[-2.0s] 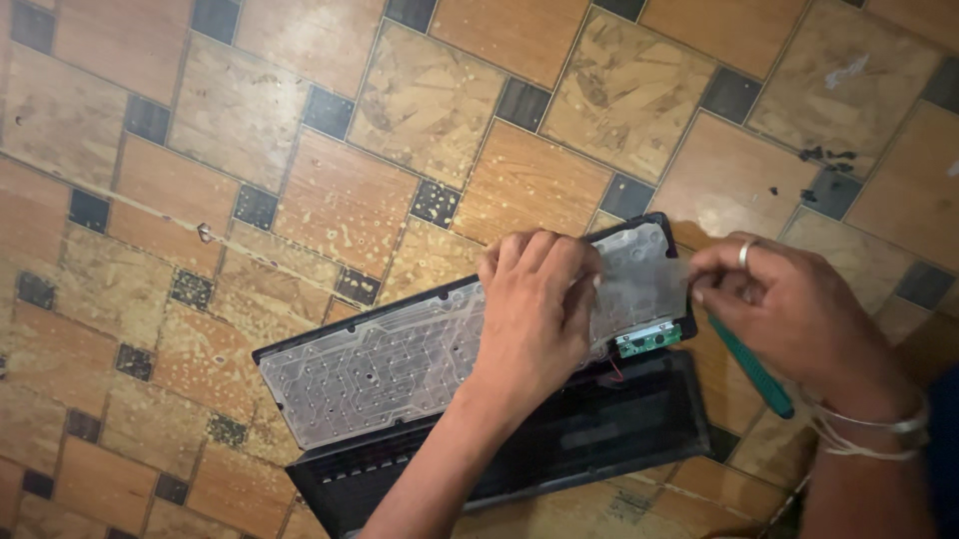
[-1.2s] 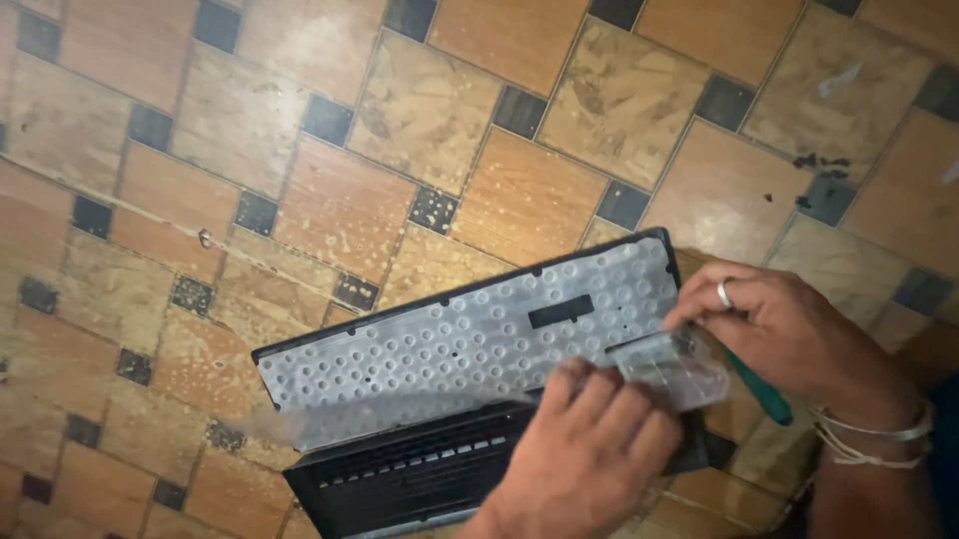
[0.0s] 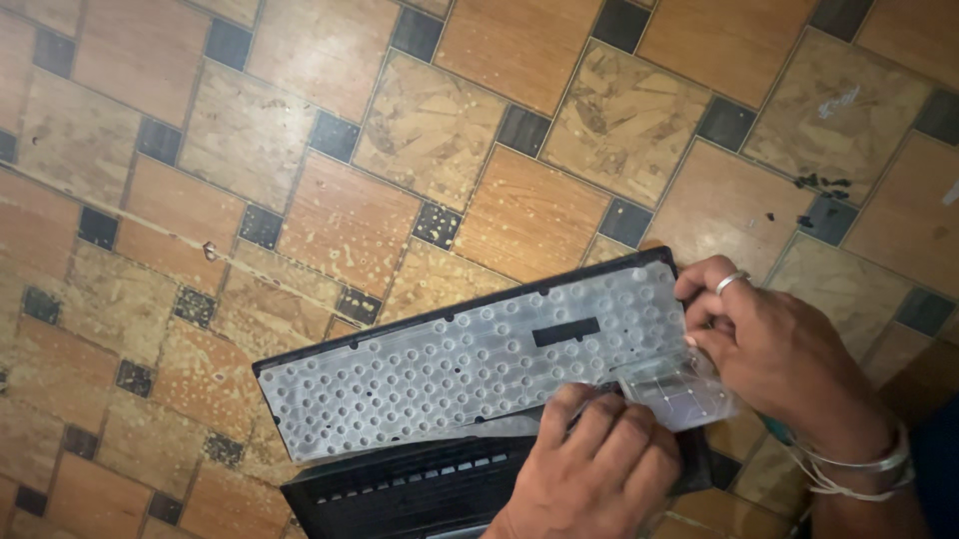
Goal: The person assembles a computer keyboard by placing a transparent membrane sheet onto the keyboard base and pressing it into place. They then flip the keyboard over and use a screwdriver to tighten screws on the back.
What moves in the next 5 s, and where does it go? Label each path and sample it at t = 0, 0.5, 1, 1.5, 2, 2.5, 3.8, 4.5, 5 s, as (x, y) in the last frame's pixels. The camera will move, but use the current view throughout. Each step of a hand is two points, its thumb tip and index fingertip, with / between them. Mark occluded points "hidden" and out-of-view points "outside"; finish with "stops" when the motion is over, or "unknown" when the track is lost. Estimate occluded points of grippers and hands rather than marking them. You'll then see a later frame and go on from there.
transparent circuit membrane sheet: (502, 425) (500, 422) (497, 423) (499, 418) (463, 367) (460, 367) (474, 370) (484, 350) (485, 353)
left hand: (658, 460)/(649, 437) (655, 451)/(650, 427) (656, 449)/(648, 429) (633, 427)/(646, 390) (589, 354)/(567, 285) (590, 358)/(566, 281) (437, 484)/(398, 419) (291, 393)/(269, 374) (293, 386)/(278, 389)
right hand: (685, 332)/(691, 290) (665, 294)/(651, 275) (655, 298)/(643, 273) (693, 276)/(686, 247) (660, 319)/(683, 269) (651, 334)/(673, 293) (606, 333)/(601, 303) (572, 425)/(586, 340) (564, 416)/(570, 347)

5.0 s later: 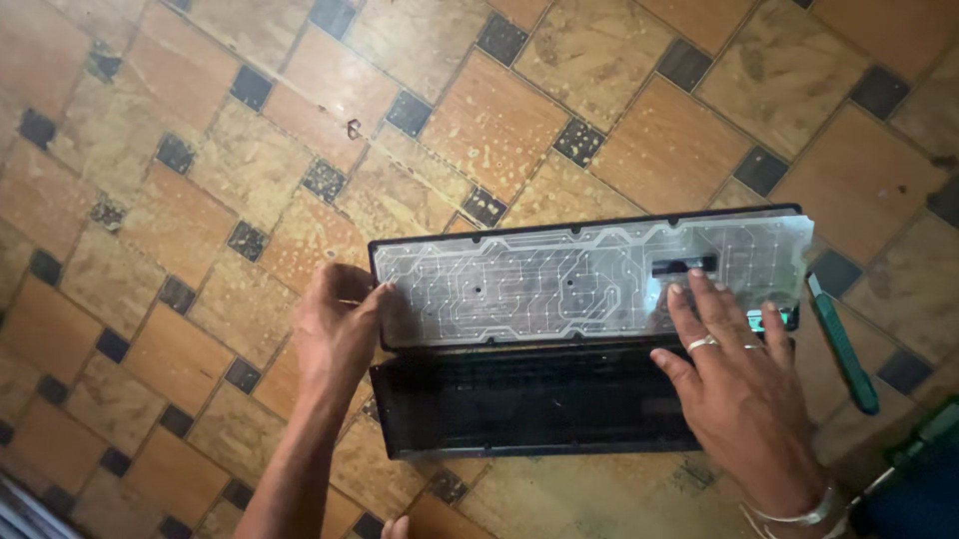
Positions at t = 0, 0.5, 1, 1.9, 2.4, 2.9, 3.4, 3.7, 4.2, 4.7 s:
left hand: (388, 286)/(370, 287) (381, 292)/(371, 296) (373, 293)/(363, 298) (635, 383)/(651, 314) (628, 384)/(644, 314) (650, 367)/(649, 292) (722, 242)/(726, 227) (701, 235)/(713, 233) (709, 232)/(715, 228) (725, 242)/(725, 214)
right hand: (657, 354)/(677, 289) (760, 292)/(793, 254) (724, 294)/(762, 231) (791, 283)/(801, 270) (786, 276)/(800, 262) (791, 278)/(813, 247) (776, 307)/(778, 290) (776, 302)/(778, 289) (774, 298)/(780, 290) (764, 285)/(791, 270)

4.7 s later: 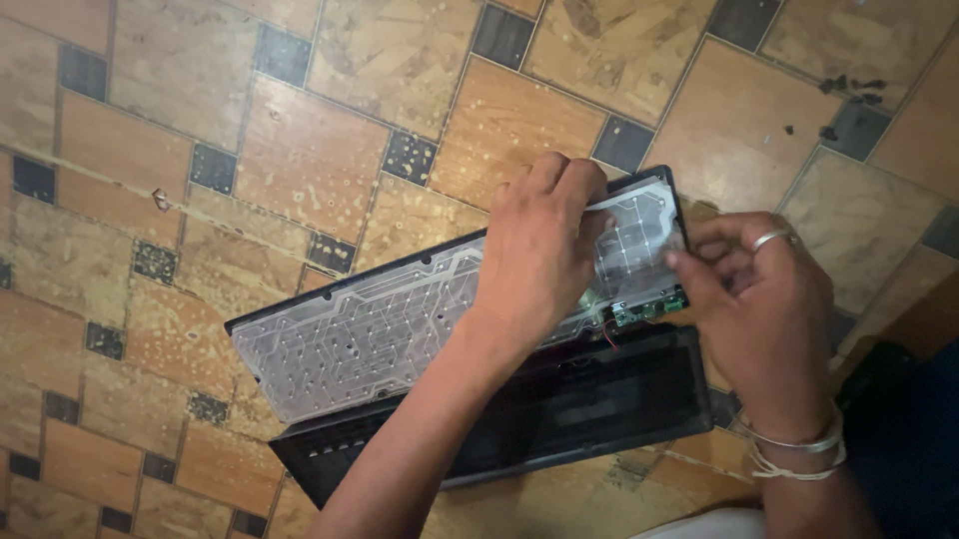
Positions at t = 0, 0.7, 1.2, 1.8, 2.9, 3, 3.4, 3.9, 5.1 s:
black keyboard back cover: (501, 418) (501, 418) (501, 418) (501, 418) (507, 396) (506, 395) (507, 390) (509, 385) (509, 377)
left hand: (610, 223)/(601, 193) (583, 270)/(579, 221) (588, 380)/(563, 298) (572, 381)/(562, 295) (291, 397)/(256, 383) (295, 392)/(264, 387) (301, 385)/(287, 388) (302, 387)/(290, 387) (293, 391)/(283, 389)
right hand: (667, 258)/(693, 235) (636, 267)/(654, 225) (614, 296)/(599, 275) (592, 297)/(587, 275) (695, 284)/(716, 271) (688, 285)/(707, 269) (627, 312)/(623, 293) (634, 312)/(634, 298) (707, 308)/(734, 285)

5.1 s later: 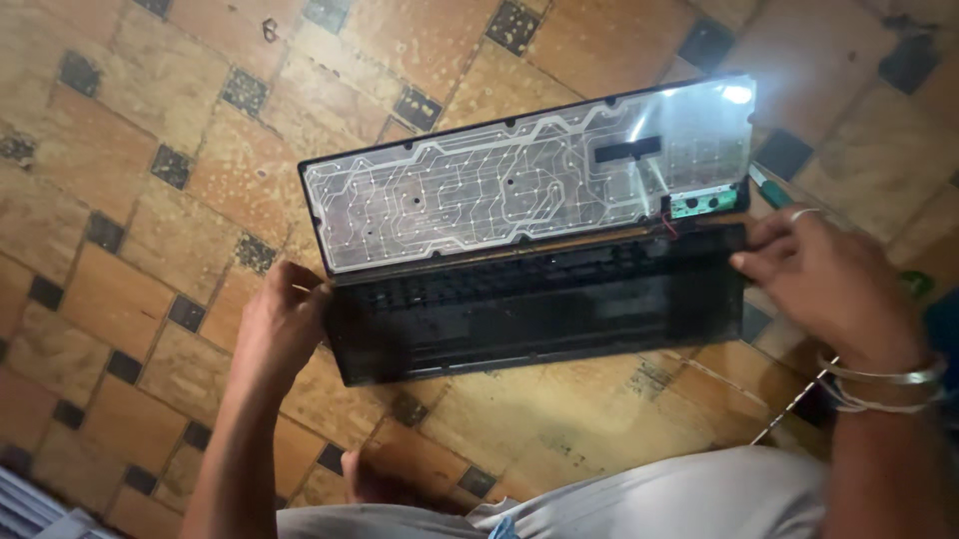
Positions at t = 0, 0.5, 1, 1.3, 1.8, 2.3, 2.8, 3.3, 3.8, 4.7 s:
black keyboard body with keys: (526, 180) (526, 180) (526, 180) (526, 180) (526, 180) (526, 180) (526, 180) (523, 185) (514, 194) (490, 223)
black keyboard back cover: (539, 302) (556, 313) (563, 303) (563, 284) (560, 212) (537, 174) (536, 173) (533, 184) (525, 194) (503, 218)
left hand: (325, 285)/(312, 285) (336, 284)/(332, 287) (336, 281)/(321, 275) (334, 280)/(320, 274) (316, 260)/(325, 255) (331, 239)/(326, 243) (345, 234)/(324, 227) (332, 227)/(328, 229) (310, 233)/(295, 227) (311, 247)/(283, 235)
right hand: (738, 259)/(765, 244) (772, 245)/(768, 222) (790, 227)/(770, 204) (800, 238)/(763, 209) (771, 196)/(771, 177) (750, 158)/(768, 139) (736, 155)/(761, 134) (736, 161)/(754, 136) (744, 173)/(767, 145) (691, 199)/(722, 183)

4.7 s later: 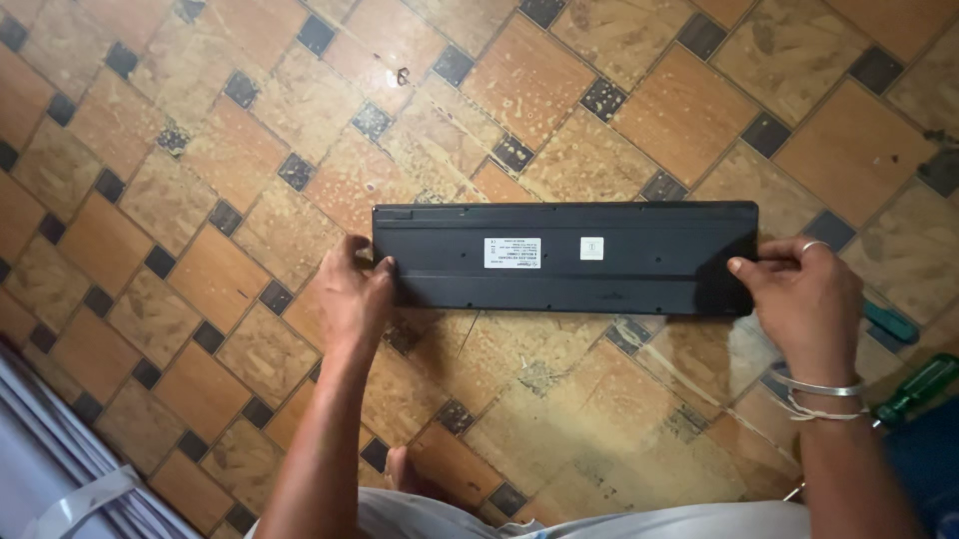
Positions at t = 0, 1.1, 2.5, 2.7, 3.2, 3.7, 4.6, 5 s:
black keyboard body with keys: (563, 259) (560, 259) (559, 265) (554, 269) (552, 271) (560, 275) (572, 282) (572, 282)
black keyboard back cover: (563, 259) (559, 261) (556, 276) (553, 272) (551, 273) (560, 276) (572, 283) (572, 284)
left hand: (386, 261)/(364, 247) (583, 231)/(586, 195) (602, 256)/(606, 235) (602, 244)/(606, 222) (599, 241)/(598, 223) (382, 211)/(374, 193) (391, 244)/(384, 240) (391, 248)/(389, 223)
right hand: (736, 267)/(765, 256) (725, 252)/(737, 229) (745, 287)/(762, 259) (730, 278)/(741, 256) (721, 272)/(738, 257) (717, 269)/(727, 217) (750, 259)/(760, 223) (755, 272)/(769, 241)

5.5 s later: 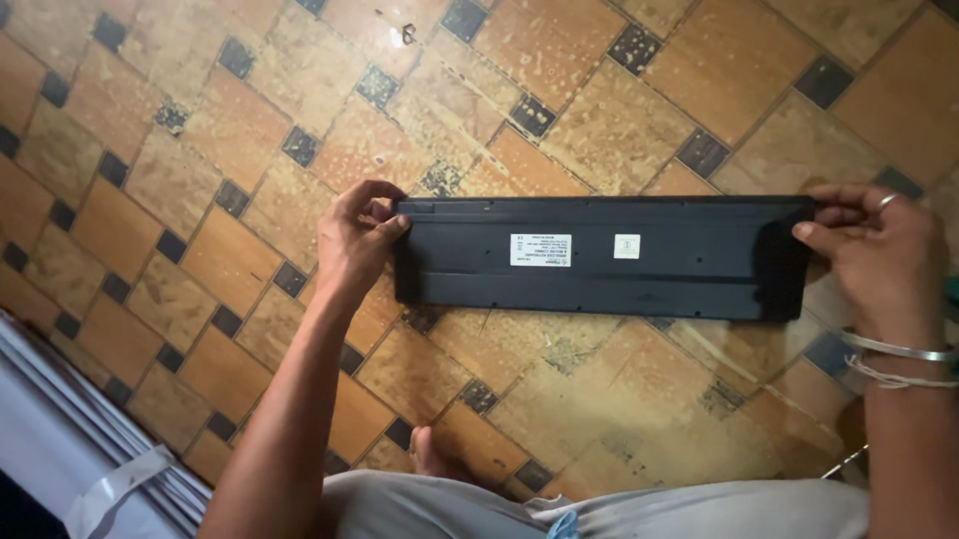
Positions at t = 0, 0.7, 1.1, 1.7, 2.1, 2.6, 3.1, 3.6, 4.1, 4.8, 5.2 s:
black keyboard body with keys: (599, 255) (590, 253) (590, 253) (590, 253) (590, 253) (590, 253) (590, 253) (590, 253) (598, 252) (652, 195) (658, 183)
black keyboard back cover: (599, 256) (590, 255) (590, 255) (590, 255) (590, 255) (590, 255) (590, 255) (590, 255) (598, 254) (648, 215) hidden
left hand: (403, 223)/(398, 199) (523, 293)/(507, 246) (636, 342)/(632, 315) (635, 331)/(627, 313) (609, 274)/(606, 261) (612, 262)/(610, 257) (511, 242)/(495, 221) (377, 231)/(355, 224) (403, 232)/(389, 235) (394, 199)/(385, 183) (288, 189)/(317, 155)
right hand: (796, 226)/(812, 194) outside outside outside outside outside outside (895, 212)/(896, 194) (794, 254)/(811, 241) (889, 232)/(922, 207) outside

